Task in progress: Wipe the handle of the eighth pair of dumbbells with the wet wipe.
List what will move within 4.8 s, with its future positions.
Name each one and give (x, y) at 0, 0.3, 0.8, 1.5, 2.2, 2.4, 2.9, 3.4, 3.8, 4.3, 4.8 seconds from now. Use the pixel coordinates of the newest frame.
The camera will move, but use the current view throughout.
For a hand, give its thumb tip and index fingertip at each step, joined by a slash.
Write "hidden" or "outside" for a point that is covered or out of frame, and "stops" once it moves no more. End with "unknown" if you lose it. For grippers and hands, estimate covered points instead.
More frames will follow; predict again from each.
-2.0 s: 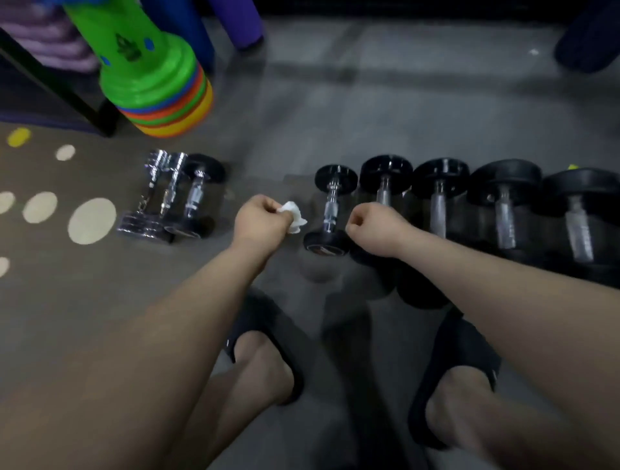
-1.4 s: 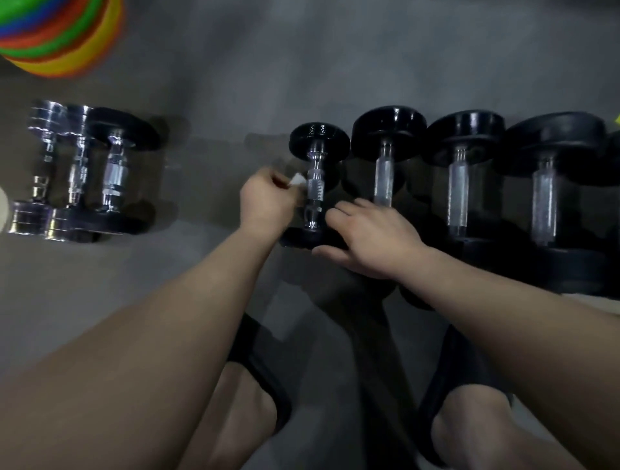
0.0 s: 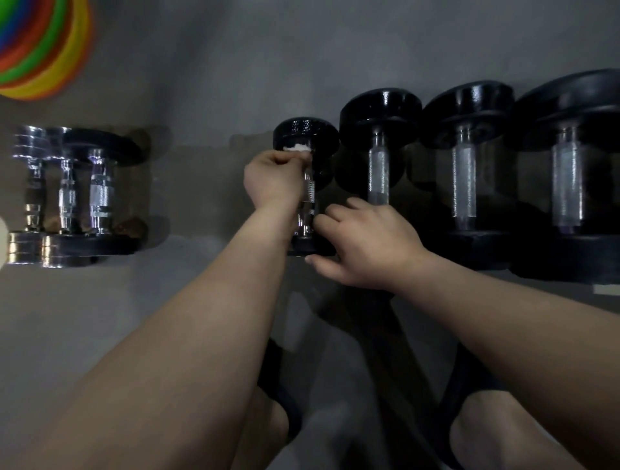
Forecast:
white wet wipe: (298, 149) (292, 154) (309, 150) (311, 177) (296, 172) (302, 172) (305, 165) (301, 147) (289, 155) (305, 150) (312, 152)
left hand: (308, 156)/(304, 161) (296, 157)/(299, 166) (316, 155)/(306, 157) (311, 175)/(301, 182) (297, 169)/(295, 182) (309, 172)/(301, 185) (310, 161)/(295, 168) (300, 140)/(294, 153) (292, 156)/(300, 161) (309, 147)/(296, 153) (315, 148)/(299, 154)

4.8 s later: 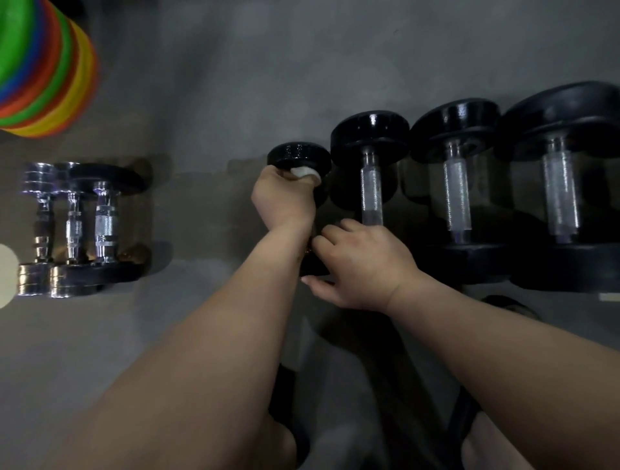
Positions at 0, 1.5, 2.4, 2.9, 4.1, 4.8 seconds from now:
white wet wipe: (306, 174) (278, 210) (301, 226) (299, 208) (291, 241) (303, 239)
left hand: (309, 170)/(294, 177) (277, 210)/(277, 213) (307, 225)/(293, 235) (301, 204)/(301, 208) (293, 248)/(295, 240) (299, 224)/(292, 221)

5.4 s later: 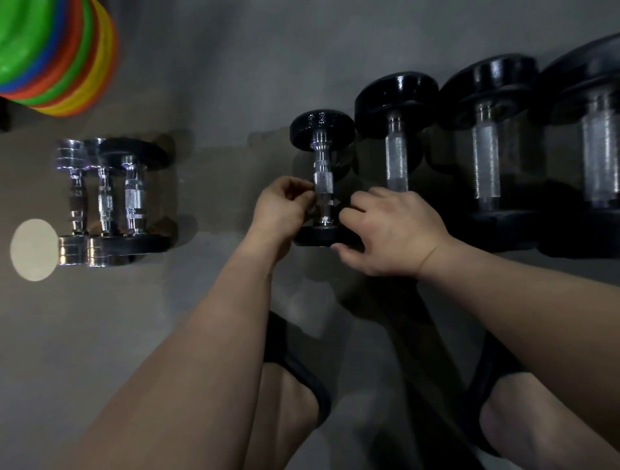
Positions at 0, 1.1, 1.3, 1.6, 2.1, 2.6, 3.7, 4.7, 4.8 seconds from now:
white wet wipe: (313, 201) (310, 154) (313, 155) (329, 165) (323, 159) (319, 148) (326, 172) (336, 151) (325, 161)
left hand: (309, 200)/(312, 193) (311, 151)/(318, 163) (315, 156)/(321, 163) (320, 166)/(326, 162) (298, 158)/(306, 155) (290, 205)/(299, 190) (284, 209)/(292, 196) stops
right hand: (336, 247)/(357, 226) (338, 246)/(359, 228) (338, 246)/(358, 227) (339, 242)/(357, 228) (338, 166)/(340, 165) (321, 143)/(325, 152) (321, 166)/(333, 164) (335, 149)/(343, 145) (321, 166)/(329, 160)

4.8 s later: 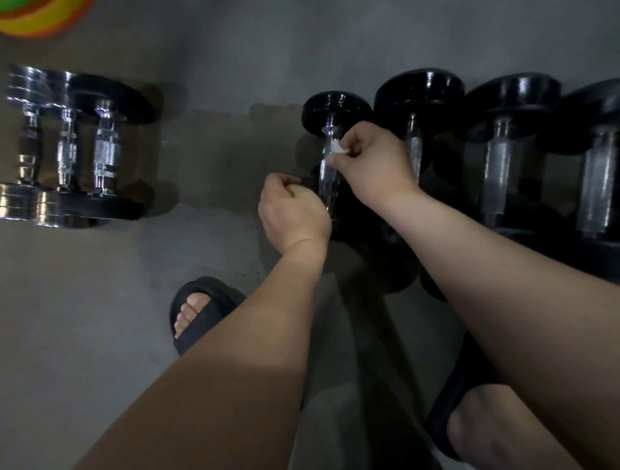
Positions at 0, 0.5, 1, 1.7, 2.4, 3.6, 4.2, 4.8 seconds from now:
white wet wipe: (338, 148) (334, 139) (328, 168) (341, 193) (330, 172) (328, 140) (321, 185) (327, 198)
left hand: (286, 194)/(296, 183) (283, 195)/(295, 183) (285, 197)/(294, 185) (284, 200)/(294, 186) (285, 198)/(294, 186) (286, 199)/(294, 186) (312, 224)/(305, 226) (299, 225)/(294, 228)
right hand: (333, 153)/(343, 148) (332, 138)/(334, 147) (323, 161)/(334, 164) (353, 197)/(343, 197) (353, 186)/(331, 172) (321, 145)/(330, 156) (331, 181)/(324, 184) (332, 185)/(323, 196)

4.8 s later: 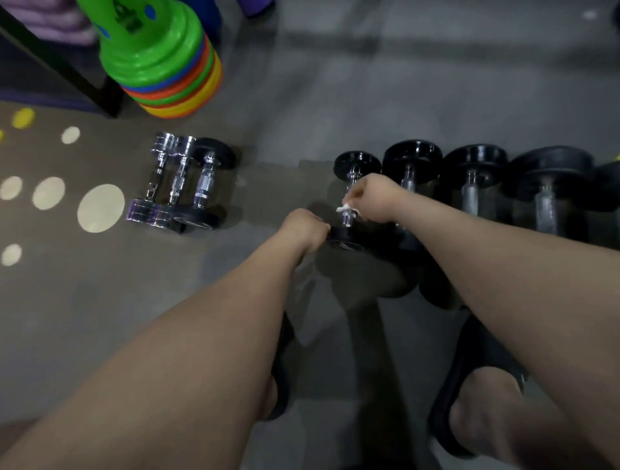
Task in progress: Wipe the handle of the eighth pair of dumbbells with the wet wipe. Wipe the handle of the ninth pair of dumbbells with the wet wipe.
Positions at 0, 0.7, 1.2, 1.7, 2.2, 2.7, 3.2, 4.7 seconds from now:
white wet wipe: (347, 210) (155, 110) (134, 93) (206, 152) (200, 155) (198, 166) (203, 162) (198, 166)
left hand: (327, 226)/(323, 231) (138, 110)/(129, 104) (125, 114)/(118, 101) (147, 189)/(155, 187) (154, 195)/(156, 196) (155, 195)/(164, 198) stops
right hand: (351, 202)/(345, 209) (164, 96)/(143, 84) (132, 95)/(130, 91) (213, 148)/(199, 143) (202, 157)/(196, 151) (200, 167)/(201, 164) (206, 165)/(204, 159) (204, 164)/(206, 165)

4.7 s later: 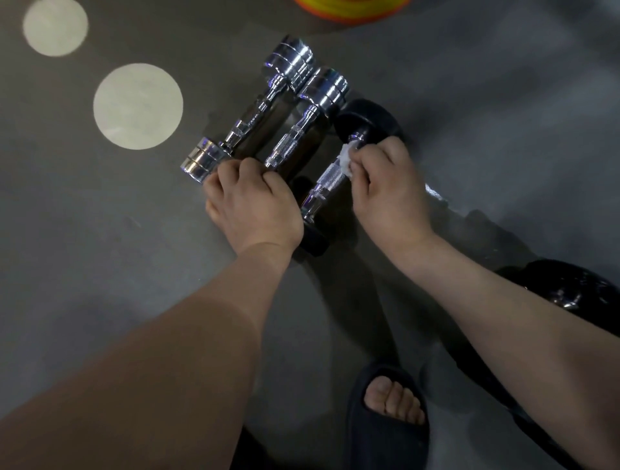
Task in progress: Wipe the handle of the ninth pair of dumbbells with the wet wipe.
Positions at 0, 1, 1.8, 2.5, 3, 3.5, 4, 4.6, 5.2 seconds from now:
white wet wipe: (347, 158) (347, 150) (333, 169) (320, 185) (370, 170) (378, 169) (338, 202) (324, 217) (329, 218)
small black dumbbell with chrome handle: (331, 177) (331, 177) (331, 177) (331, 177) (351, 191) (352, 192) (344, 186) (348, 186) (353, 185)
left hand: (259, 175)/(264, 179) (258, 175)/(266, 179) (256, 179)/(264, 180) (257, 179)/(265, 180) (318, 212)/(317, 206) (357, 260)/(295, 201) (349, 259)/(283, 211) (351, 263)/(289, 215) (353, 265)/(296, 222)
right hand: (361, 162)/(358, 161) (357, 165)/(351, 135) (321, 214)/(317, 210) (339, 198)/(325, 172) (380, 186)/(375, 152) (390, 182)/(382, 153) (355, 208)/(339, 194) (339, 229)/(322, 213) (339, 233)/(330, 226)

